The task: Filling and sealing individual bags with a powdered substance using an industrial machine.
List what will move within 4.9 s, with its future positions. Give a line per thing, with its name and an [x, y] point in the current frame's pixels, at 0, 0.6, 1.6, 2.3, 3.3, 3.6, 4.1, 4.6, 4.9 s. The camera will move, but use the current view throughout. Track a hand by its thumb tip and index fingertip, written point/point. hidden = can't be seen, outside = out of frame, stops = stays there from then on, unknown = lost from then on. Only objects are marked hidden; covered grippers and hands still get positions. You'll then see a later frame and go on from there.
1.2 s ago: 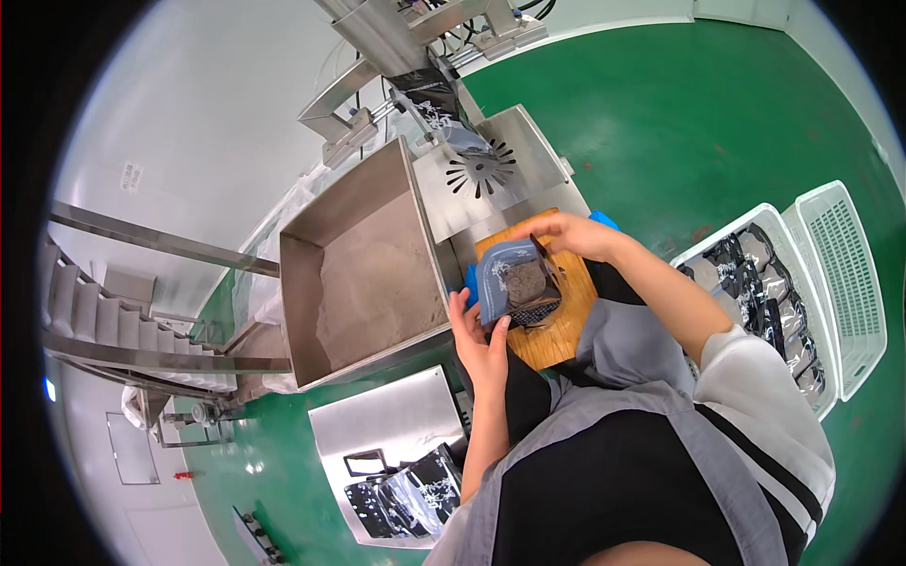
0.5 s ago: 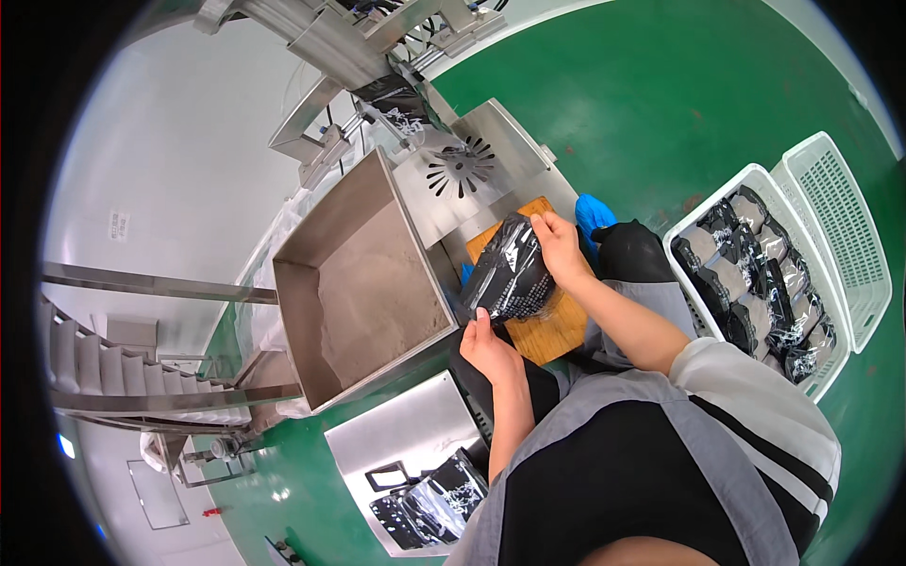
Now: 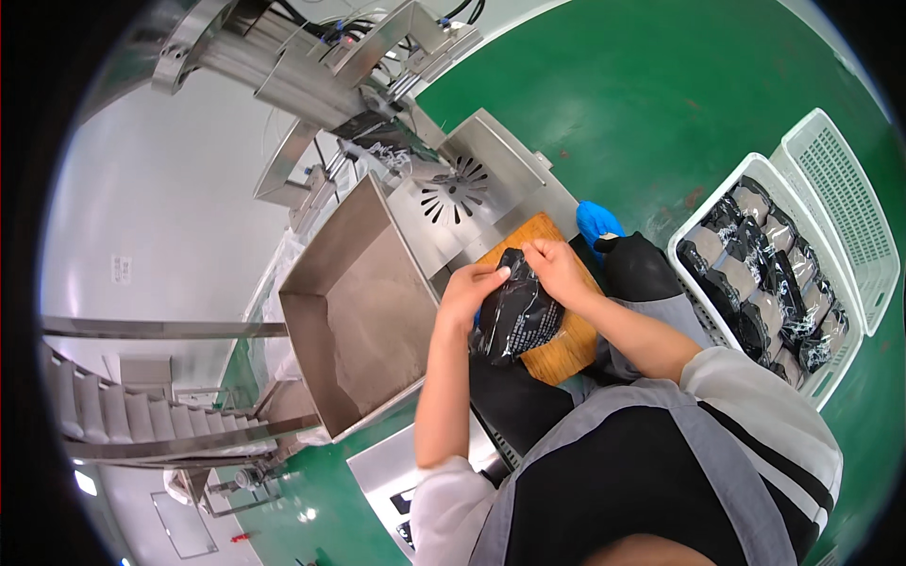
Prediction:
black printed pouch of powder: [518, 307] [517, 304] [715, 423] [797, 379] [811, 389] [839, 384] [785, 331] [788, 340] [788, 340]
left hand: [507, 276]/[495, 271] [511, 280]/[514, 283] [656, 355]/[668, 332] [778, 315]/[775, 320] [828, 332]/[807, 336] [845, 335]/[830, 336] [757, 268]/[749, 284] [627, 252]/[626, 266] [579, 259]/[568, 277]
right hand: [529, 244]/[545, 264] [509, 245]/[523, 258] [741, 330]/[728, 345] [844, 281]/[826, 295] [835, 378]/[842, 367] [867, 394]/[865, 390] [777, 333]/[789, 324] [755, 376]/[783, 359] [753, 383]/[780, 365]

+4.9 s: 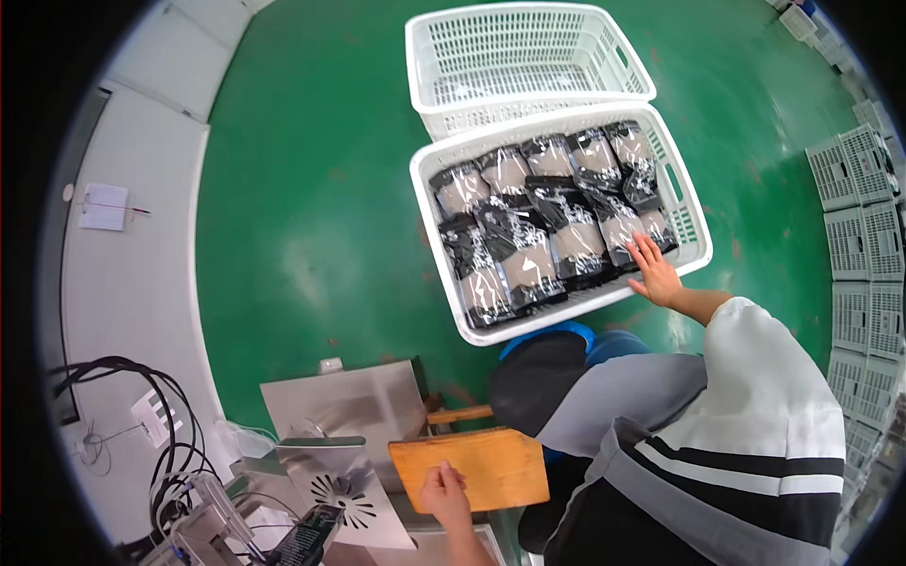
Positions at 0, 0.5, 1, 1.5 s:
left hand: [445, 462]/[457, 475] [564, 504]/[583, 514] [744, 506]/[758, 503] [831, 480]/[824, 480]
right hand: [633, 281]/[632, 243] [626, 282]/[625, 243] [687, 270]/[675, 261] [819, 475]/[809, 477]

